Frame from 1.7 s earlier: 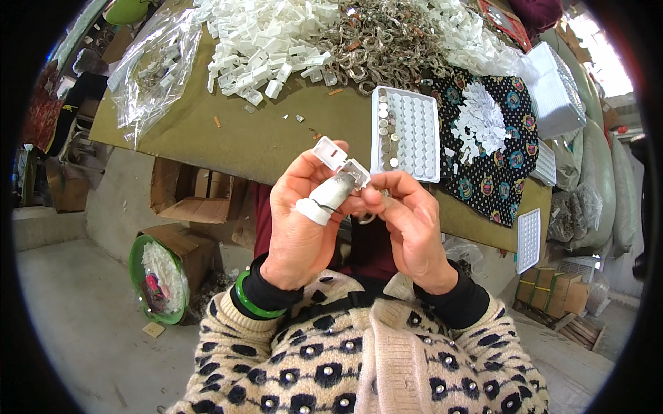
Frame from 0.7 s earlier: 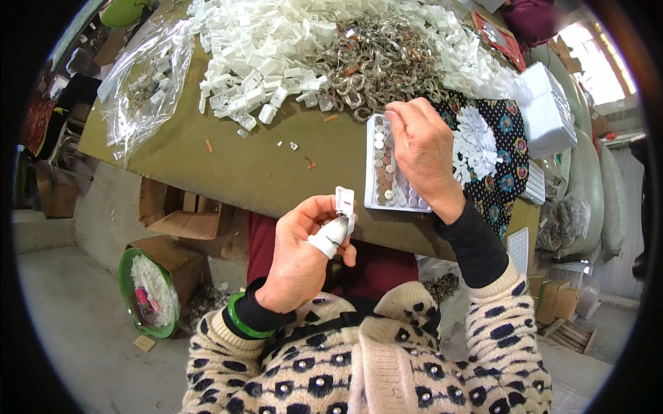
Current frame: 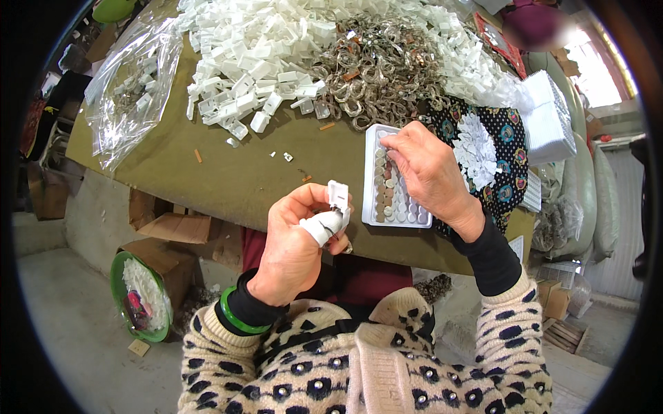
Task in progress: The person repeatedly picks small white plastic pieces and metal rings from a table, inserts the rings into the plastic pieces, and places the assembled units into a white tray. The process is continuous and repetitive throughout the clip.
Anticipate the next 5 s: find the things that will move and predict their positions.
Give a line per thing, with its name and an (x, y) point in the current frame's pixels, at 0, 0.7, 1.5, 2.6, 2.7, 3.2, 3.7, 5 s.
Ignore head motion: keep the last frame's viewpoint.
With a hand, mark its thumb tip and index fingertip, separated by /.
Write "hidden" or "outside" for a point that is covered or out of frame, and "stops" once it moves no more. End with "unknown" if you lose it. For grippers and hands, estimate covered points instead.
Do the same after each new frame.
white hinged plastic battery case: (339, 199) (355, 198) (363, 209) (366, 207) (368, 208) (361, 213) (359, 207) (379, 233)
silver button batteries: hidden (364, 207) (366, 222) (367, 219) (369, 219) (366, 219) (362, 220) (373, 246)
left hand: (341, 212)/(343, 194) (358, 227)/(353, 191) (364, 238)/(359, 205) (362, 231)/(363, 201) (365, 232)/(365, 200) (357, 233)/(360, 219) (344, 222)/(361, 199) (363, 254)/(367, 238)
right hand: (397, 152)/(392, 141) (377, 215)/(379, 202) (385, 219)/(389, 212) (390, 220)/(389, 212) (388, 222)/(390, 213) (401, 190)/(397, 179) (391, 167)/(391, 159) (383, 247)/(383, 213)

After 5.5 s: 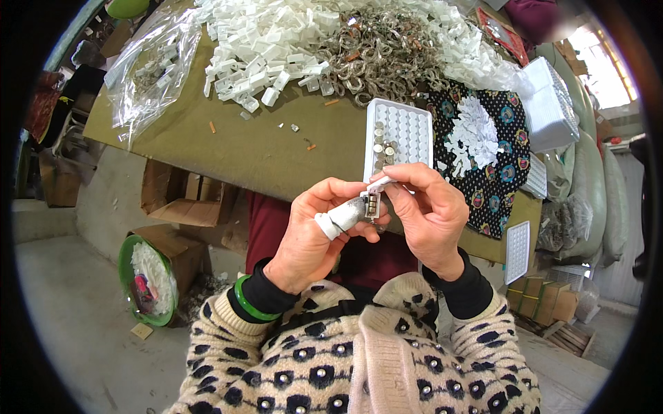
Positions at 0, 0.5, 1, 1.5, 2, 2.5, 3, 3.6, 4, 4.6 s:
white hinged plastic battery case: (375, 197) (378, 207) (378, 217) (368, 202) (380, 211) (382, 215) (379, 216) (380, 215) (381, 219) (365, 187)
small white plastic tab: hidden hidden hidden (447, 181) (445, 180) (413, 220) (391, 216) (390, 213) (389, 218) hidden
left hand: (353, 203)/(365, 188) (358, 207)/(368, 192) (362, 216)/(368, 204) (353, 207)/(360, 184) (363, 210)/(376, 189) (360, 206)/(378, 192) (361, 208)/(377, 194) (361, 207)/(377, 194) (365, 211)/(378, 201) (346, 177)/(364, 168)
right hand: (390, 184)/(385, 169) (383, 196)/(385, 189) (366, 222)/(372, 195) (455, 185)/(458, 173) (449, 187)/(451, 178) (418, 218)/(421, 215) (393, 214)/(397, 211) (392, 215)/(396, 211) (395, 219)/(400, 215) (434, 111)/(427, 96)

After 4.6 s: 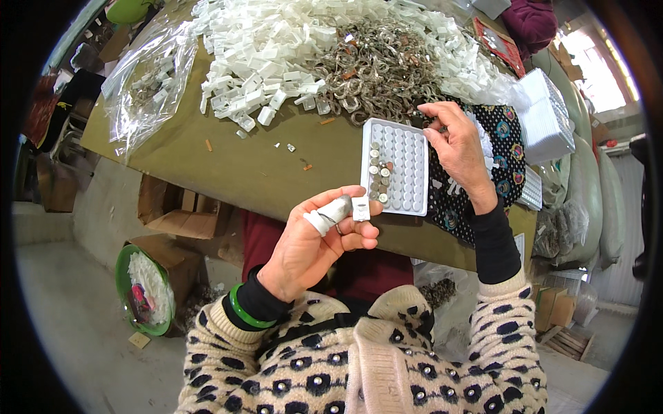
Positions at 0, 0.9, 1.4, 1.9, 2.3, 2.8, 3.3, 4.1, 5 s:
white hinged plastic battery case: (360, 208) hidden hidden hidden (318, 216) (326, 222) hidden hidden hidden
small coiled wire ring: hidden (471, 72) (473, 60) (451, 95) (368, 210) (373, 215) (372, 228) (357, 227) (384, 207)
left hand: (342, 198)/(360, 189) (346, 201)/(356, 189) (349, 201)/(358, 192) (339, 199)/(348, 190) (354, 219)/(355, 200) (356, 226)/(357, 210) (346, 227)/(353, 235) (317, 188)/(316, 188) (312, 162)/(324, 140)
right hand: (429, 128)/(424, 113) (473, 70)/(466, 66) (483, 62)/(472, 57) (454, 86)/(444, 65) (374, 217)/(371, 204) (377, 222)/(377, 206) (380, 231)/(379, 227) (369, 231)/(370, 222) (383, 198)/(378, 191)

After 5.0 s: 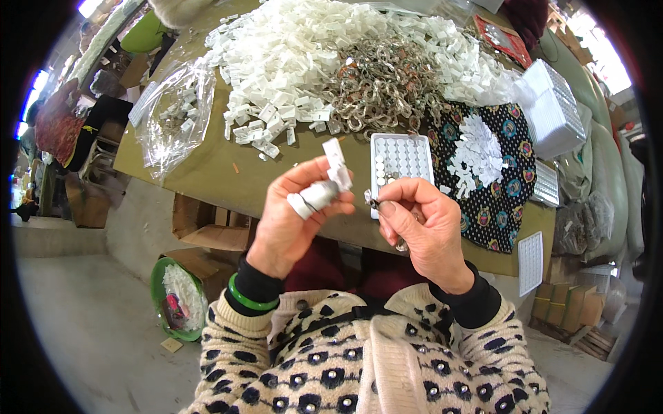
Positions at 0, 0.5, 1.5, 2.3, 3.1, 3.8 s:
white hinged plastic battery case: hidden (347, 219) (336, 223) hidden hidden (334, 223)
white hinged plastic battery case: (337, 166) (366, 200) (356, 206) (349, 211) (345, 215) (357, 209)
small coiled wire ring: (385, 215) (394, 232) (397, 242) (391, 235) hidden hidden
left hand: (322, 179)/(332, 159) (352, 221)/(358, 194) (359, 227)/(350, 211) (343, 222)/(350, 210) (336, 227)/(347, 211) (351, 224)/(356, 199)
right hand: (384, 207)/(380, 201) (392, 218)/(391, 209) (384, 228)/(384, 223) (371, 230)/(376, 231) (402, 178)/(400, 168) (398, 178)/(395, 171)

